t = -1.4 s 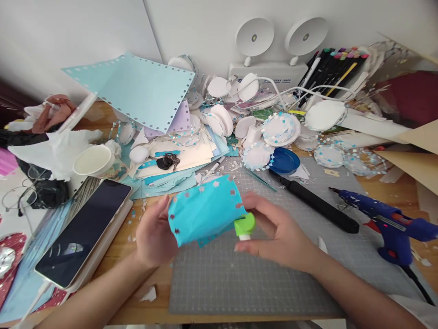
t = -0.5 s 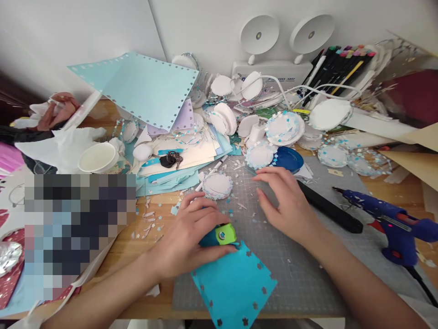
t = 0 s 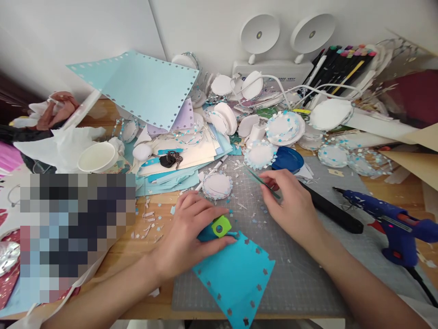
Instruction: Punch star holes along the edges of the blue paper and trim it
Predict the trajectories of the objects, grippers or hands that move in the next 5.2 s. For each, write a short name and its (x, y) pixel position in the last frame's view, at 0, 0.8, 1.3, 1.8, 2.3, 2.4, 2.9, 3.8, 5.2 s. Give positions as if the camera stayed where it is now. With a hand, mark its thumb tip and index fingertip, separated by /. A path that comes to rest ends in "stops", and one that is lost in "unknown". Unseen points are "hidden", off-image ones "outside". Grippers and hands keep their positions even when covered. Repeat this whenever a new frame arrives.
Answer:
bright blue paper with punched edges: (234, 276) (240, 275) (237, 274) (241, 278) (243, 280) (243, 278) (237, 278) (235, 279) hidden
small green craft punch: (221, 227) (218, 230) (219, 230) (219, 232) (218, 234) (219, 233) (220, 236) (222, 236) (234, 232)
teal tweezers: (265, 184) (254, 218) (257, 220) (268, 210) (264, 218) (270, 215) (256, 227) (255, 230) (252, 180)
left hand: (233, 240)/(230, 215) (238, 244)/(221, 221) (239, 243)/(223, 221) (238, 246)/(226, 221) (239, 250)/(230, 221) (238, 247)/(229, 221) (236, 248)/(231, 225) (237, 246)/(231, 226) unknown
right hand: (263, 187)/(259, 180) (257, 220)/(258, 218) (260, 221)/(264, 224) (272, 211)/(277, 212) (251, 225)/(251, 222) (255, 220)/(256, 217) (244, 235)/(243, 233) (244, 234)/(241, 236) (229, 245)/(228, 223)

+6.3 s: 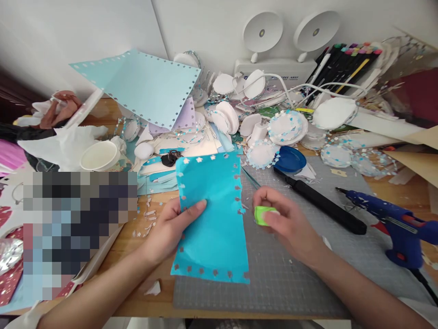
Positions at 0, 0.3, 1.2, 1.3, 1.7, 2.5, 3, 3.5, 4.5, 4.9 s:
bright blue paper with punched edges: (212, 218) (212, 221) (214, 228) (215, 228) (212, 224) (218, 219) (209, 205) (207, 205) (214, 216) (216, 217)
small green craft punch: (265, 216) (266, 215) (274, 220) (272, 226) (280, 217) (258, 212) (261, 200) (259, 206) (253, 212) (250, 213)
left hand: (208, 203)/(211, 207) (208, 205)/(212, 208) (211, 209)/(213, 217) (212, 211)/(214, 220) (209, 208)/(210, 215) (224, 225)/(227, 206) (215, 212)/(211, 187) (213, 209)/(210, 185) (217, 216)/(220, 206) (215, 217)/(220, 221)
right hand: (255, 212)/(259, 213) (266, 203)/(259, 213) (249, 219)/(252, 225) (245, 225)/(248, 227) (254, 216)/(260, 224) (250, 212)/(245, 206) (264, 196)/(249, 196) (258, 215)/(249, 210) (242, 225)/(242, 213) (239, 223)/(241, 216)

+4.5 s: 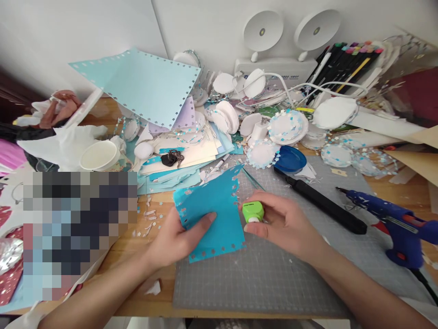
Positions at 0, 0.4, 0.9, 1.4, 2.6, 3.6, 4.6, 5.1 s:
bright blue paper with punched edges: (214, 216) (215, 217) (216, 217) (216, 217) (221, 247) (197, 193) (215, 215) (213, 218)
small green craft punch: (253, 212) (249, 213) (244, 219) (242, 219) hidden (250, 206) (235, 228) (234, 226)
left hand: (216, 216)/(220, 206) (215, 217)/(220, 221) (218, 222)/(222, 228) (218, 221)/(221, 231) (230, 246)/(233, 208) (204, 197)/(202, 183) (237, 242)/(236, 210) (236, 238)/(232, 211)
right hand: (242, 225)/(242, 213) (239, 223)/(241, 216) (234, 232)/(236, 219) (237, 235)/(235, 216) (231, 229)/(238, 236) (245, 212)/(238, 205) (239, 251)/(246, 230) (237, 232)/(242, 231)

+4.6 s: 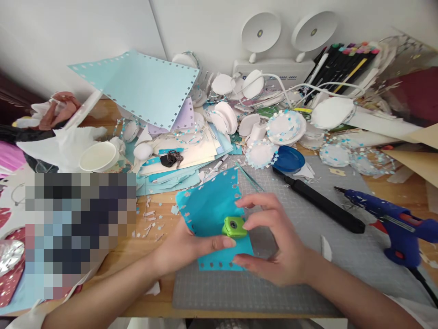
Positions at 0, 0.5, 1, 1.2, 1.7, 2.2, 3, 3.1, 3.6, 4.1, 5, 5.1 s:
bright blue paper with punched edges: (214, 215) (212, 218) (208, 207) (204, 207) (200, 210) (197, 210) (217, 222) (210, 207) (222, 202) stops
small green craft punch: (234, 228) (233, 226) (229, 227) (227, 228) (225, 230) (225, 225) (233, 216) (245, 196) (255, 196) outside outside outside
teal tweezers: (253, 180) (253, 180) (253, 180) (251, 183) (261, 180) (278, 189) (260, 204) (274, 191) (299, 202) (308, 246) hidden hidden
left hand: (235, 242)/(235, 210) (235, 238)/(231, 211) (228, 237)/(226, 208) (220, 239)/(222, 204) (227, 246)/(226, 221) (228, 244)/(226, 225) (216, 207)/(222, 197) (208, 196)/(211, 190) (141, 186)/(164, 176) (196, 230)/(248, 219) unknown
right hand: (238, 251)/(245, 230) (236, 232)/(240, 231) (255, 193)/(255, 192) (256, 189)/(256, 192) (272, 177)/(272, 176) (281, 180)/(285, 182) (237, 227)/(241, 210) (248, 206)/(253, 196) (262, 202)/(257, 185) outside outside/(226, 294) outside/(223, 296)

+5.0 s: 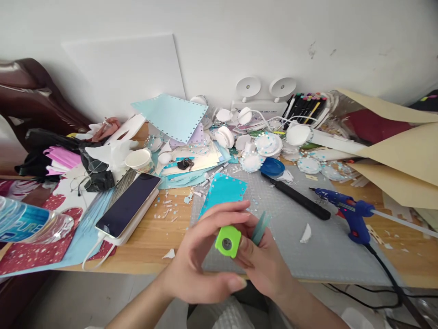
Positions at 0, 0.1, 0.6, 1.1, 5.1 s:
small green craft punch: (228, 241) (227, 240) (223, 202) (218, 190) (227, 218)
teal tweezers: (260, 228) (257, 225) (255, 188) (243, 177) hidden
left hand: (247, 278)/(254, 220) (247, 264)/(254, 222) (247, 221)/(241, 190) (243, 203)/(232, 182) (240, 225)/(244, 213)
right hand: (235, 238)/(224, 221) (235, 238)/(223, 219) (248, 190)/(246, 201) (248, 180)/(246, 179) unknown

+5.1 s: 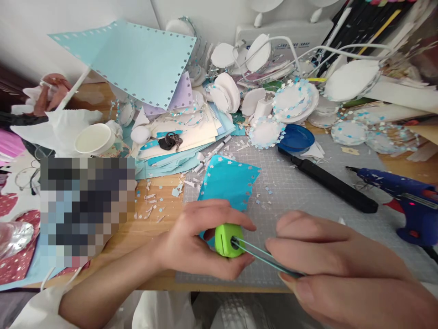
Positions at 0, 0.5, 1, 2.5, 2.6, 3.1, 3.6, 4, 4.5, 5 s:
small green craft punch: (229, 240) (232, 229) (218, 210) (217, 210) (219, 212) (221, 212) (227, 215) (219, 209) (220, 212) (224, 216)
teal tweezers: hidden (349, 223) (328, 215) (290, 220) (285, 212) (280, 208) (277, 205) (279, 207) (274, 206) (264, 205)
left hand: (250, 253)/(257, 234) (258, 268)/(252, 239) (236, 234)/(240, 213) (237, 220)/(236, 211) (243, 224)/(240, 208) (250, 226)/(233, 213) (257, 230)/(234, 222) (247, 213)/(229, 217) (249, 218)/(230, 218) (250, 224)/(232, 221)

